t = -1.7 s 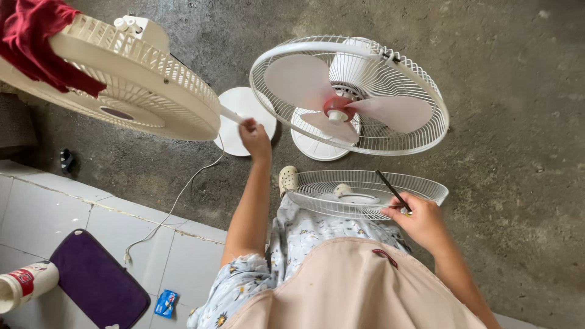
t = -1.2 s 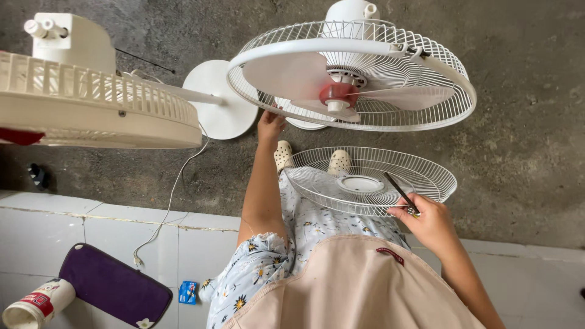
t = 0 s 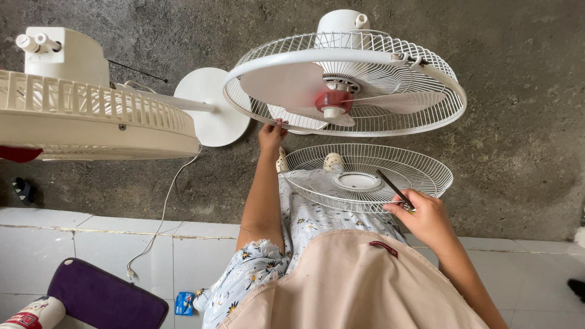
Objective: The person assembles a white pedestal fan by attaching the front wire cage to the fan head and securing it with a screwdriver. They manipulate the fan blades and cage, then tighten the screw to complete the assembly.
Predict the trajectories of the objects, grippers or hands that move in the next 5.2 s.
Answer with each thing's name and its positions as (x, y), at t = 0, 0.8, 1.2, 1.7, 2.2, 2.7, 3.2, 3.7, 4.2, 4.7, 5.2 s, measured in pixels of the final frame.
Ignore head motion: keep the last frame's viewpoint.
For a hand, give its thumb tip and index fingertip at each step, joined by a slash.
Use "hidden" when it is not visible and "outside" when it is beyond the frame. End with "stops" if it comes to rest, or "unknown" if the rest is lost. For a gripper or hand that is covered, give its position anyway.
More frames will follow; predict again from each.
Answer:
white wire front fan cage: (364, 178) (355, 198) (364, 196) (343, 180) (332, 183) (337, 177) (335, 171) (334, 163) (345, 173) (338, 160) (345, 131)
yellow-handled screwdriver: (408, 204) (392, 205) (420, 219) (432, 227) (437, 235) (435, 220) (427, 208) (425, 183) (457, 198) (459, 179) (462, 139)
left hand: (280, 122)/(281, 119) (259, 149)/(259, 144) (232, 158)/(237, 155) (240, 125)/(261, 117) (256, 120)/(273, 112) (260, 116)/(273, 112) (256, 117)/(272, 109) (258, 115)/(271, 111) (263, 120)/(272, 112) (267, 116)/(273, 112) (266, 116)/(274, 110)
right hand: (387, 206)/(398, 201) (375, 210)/(383, 204) (394, 221)/(400, 215) (398, 222)/(404, 219) (398, 230)/(406, 223) (398, 213)/(406, 209) (390, 204)/(398, 199) (388, 181)/(395, 176) (416, 199)/(422, 194) (421, 179)/(424, 178) (425, 135)/(429, 136)

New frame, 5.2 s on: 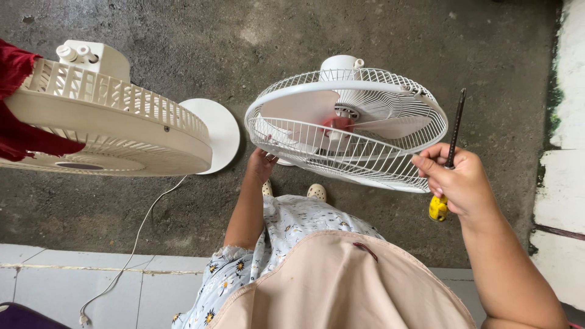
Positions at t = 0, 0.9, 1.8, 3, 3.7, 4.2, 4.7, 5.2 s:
white wire front fan cage: (343, 157) (341, 148) (314, 188) (296, 192) stops
yellow-handled screwdriver: (449, 163) (444, 143) (351, 194) (438, 161) (449, 130) (442, 127) (419, 175) (408, 174)
white plastic fan rim ring: (346, 121) (346, 121) (346, 121) (323, 112) (343, 116) (342, 116) (315, 135) (259, 154)
left hand: (263, 143)/(270, 138) (260, 140)/(266, 133) (306, 215)/(308, 200) (358, 155)/(359, 150) (365, 79)/(371, 67) (362, 80)/(374, 69) (322, 120)/(334, 106) (230, 137)/(223, 115)
right hand: (419, 159)/(421, 161) (416, 139)/(416, 142) (336, 200)/(338, 201) (436, 163)/(425, 153) (433, 122)/(441, 111) (434, 119)/(442, 110) (400, 176)/(403, 162) (388, 169)/(388, 163)

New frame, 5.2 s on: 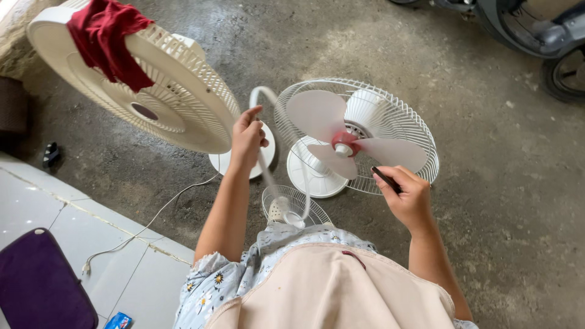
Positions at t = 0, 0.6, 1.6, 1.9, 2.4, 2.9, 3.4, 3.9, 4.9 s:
yellow-handled screwdriver: (393, 185) (362, 195) (458, 161) (455, 161) (458, 159) (456, 154) (450, 149) (447, 150) (458, 177)
white plastic fan rim ring: (280, 155) (205, 207) (361, 148) (361, 145) (363, 141) (361, 142) (359, 140) (359, 140) (358, 134)
left hand: (260, 123)/(261, 107) (251, 192)/(262, 191) (354, 90)/(360, 84) (352, 92)/(357, 84) (351, 94)/(357, 84) (353, 97)/(358, 88) (350, 98)/(355, 88) (351, 95)/(355, 87) (336, 86)/(342, 79)
right hand: (376, 176)/(378, 170) (343, 192)/(340, 177) (443, 150)/(449, 145) (438, 150)/(445, 144) (439, 149)/(447, 141) (444, 142)/(448, 135) (445, 141)/(450, 130) (446, 140)/(450, 134) (445, 161)/(452, 155)

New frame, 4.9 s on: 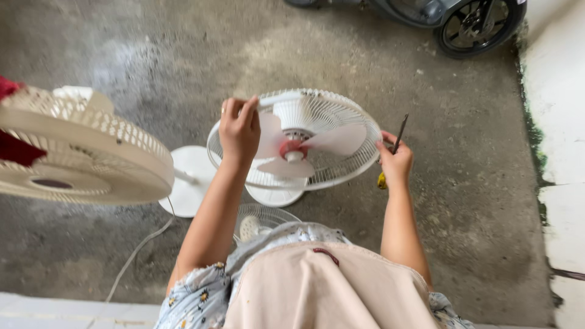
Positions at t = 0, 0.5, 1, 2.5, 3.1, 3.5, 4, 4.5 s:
yellow-handled screwdriver: (393, 154) (398, 155) (414, 158) (365, 86) (362, 88) (359, 92) (341, 122) (337, 125)
white plastic fan rim ring: (294, 141) (290, 139) (304, 143) (302, 145) (291, 134) (281, 136) (271, 144) (276, 140)
left hand: (253, 107)/(256, 99) (257, 107)/(255, 97) (278, 108)/(273, 102) (314, 70)/(313, 70) (320, 73)/(318, 71) (305, 88)/(303, 86) (292, 108)/(291, 97) (292, 106)/(290, 94)
right hand: (378, 143)/(382, 135) (381, 149)/(385, 141) (397, 148)/(401, 140) (341, 84)/(341, 80) (335, 93)/(341, 84) (339, 93)/(336, 86) (330, 99)/(331, 103) (325, 106)/(323, 100)

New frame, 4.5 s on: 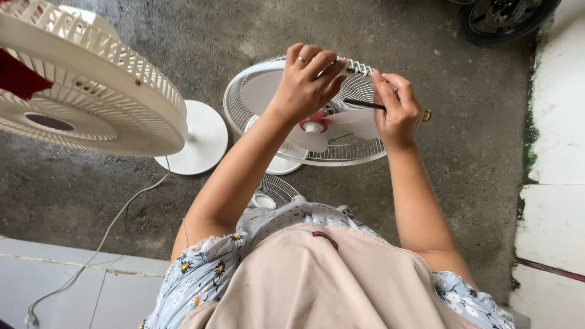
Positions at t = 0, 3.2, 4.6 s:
yellow-handled screwdriver: (384, 108) (437, 93) (433, 98)
white plastic fan rim ring: (313, 113) (321, 102) (347, 124)
left hand: (341, 77)/(343, 63) (349, 51)/(353, 48) (347, 68)/(358, 63)
right hand: (375, 83)/(375, 76) (410, 95)/(420, 76) (420, 98)/(412, 87)

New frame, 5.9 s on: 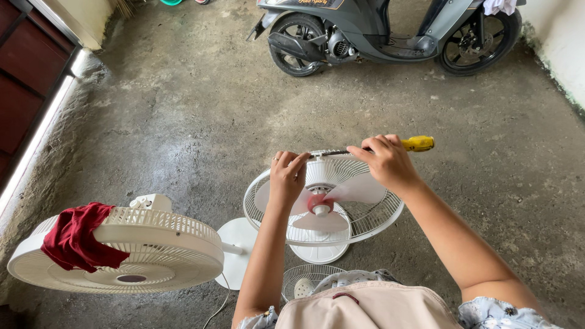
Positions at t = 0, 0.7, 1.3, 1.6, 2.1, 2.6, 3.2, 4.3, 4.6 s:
yellow-handled screwdriver: (377, 148) (374, 143) (368, 153) (367, 152) (363, 147) (365, 145) (357, 143) (373, 149) (378, 142)
right hand: (364, 151)/(350, 149) (345, 153)/(343, 149) (346, 155)/(341, 154) (347, 157)/(344, 153) (349, 160)/(348, 153) (350, 157)/(349, 151) (353, 148)/(345, 137) (345, 152)/(335, 148) (346, 147)/(340, 146)

